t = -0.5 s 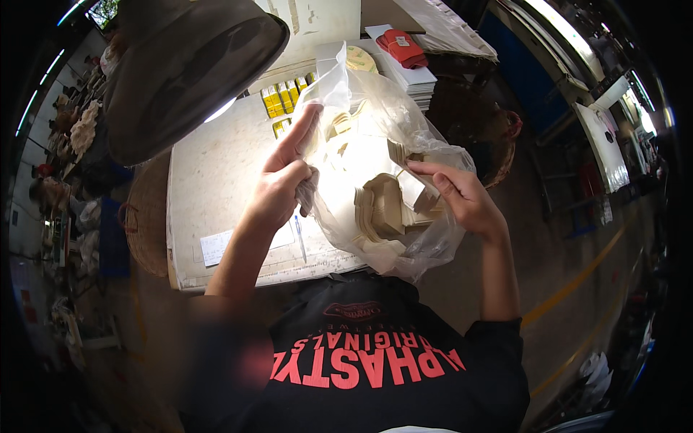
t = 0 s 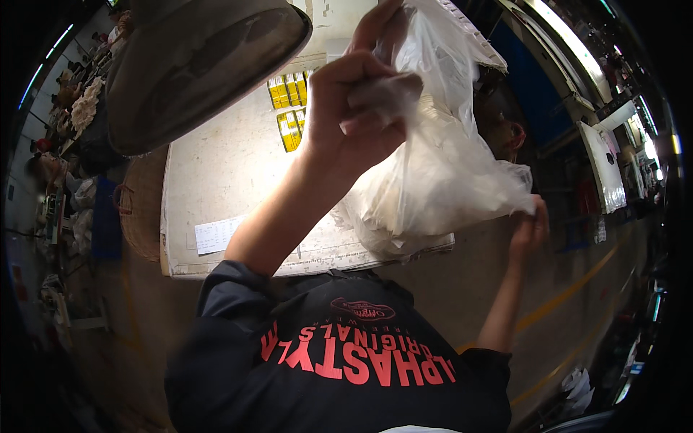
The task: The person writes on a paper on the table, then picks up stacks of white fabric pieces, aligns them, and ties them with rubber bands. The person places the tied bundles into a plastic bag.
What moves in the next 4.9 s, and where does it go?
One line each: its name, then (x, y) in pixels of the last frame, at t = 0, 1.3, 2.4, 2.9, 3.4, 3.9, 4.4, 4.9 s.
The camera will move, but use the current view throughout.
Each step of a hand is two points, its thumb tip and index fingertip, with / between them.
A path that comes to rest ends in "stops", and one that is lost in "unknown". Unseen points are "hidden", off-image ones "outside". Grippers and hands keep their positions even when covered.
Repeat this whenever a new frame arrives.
translucent plastic bag of white fabric bundles: (428, 173) (420, 169) (418, 184) (415, 186) (385, 175) (376, 162) (356, 154) (363, 164)
left hand: (387, 66)/(402, 5) (402, 37)/outside (338, 205)/(328, 181) (317, 179)/(328, 179) (339, 115)/(349, 120) (289, 192)/(285, 181) (347, 223)/(307, 183) (304, 246)/(302, 233)
right hand: (523, 207)/(519, 197) (556, 175)/(550, 162) (502, 161)/(498, 150) (497, 168)/(493, 158) (444, 126)/(426, 135) (427, 90)/(412, 105) (328, 58)/(341, 73) (353, 85)/(358, 75)

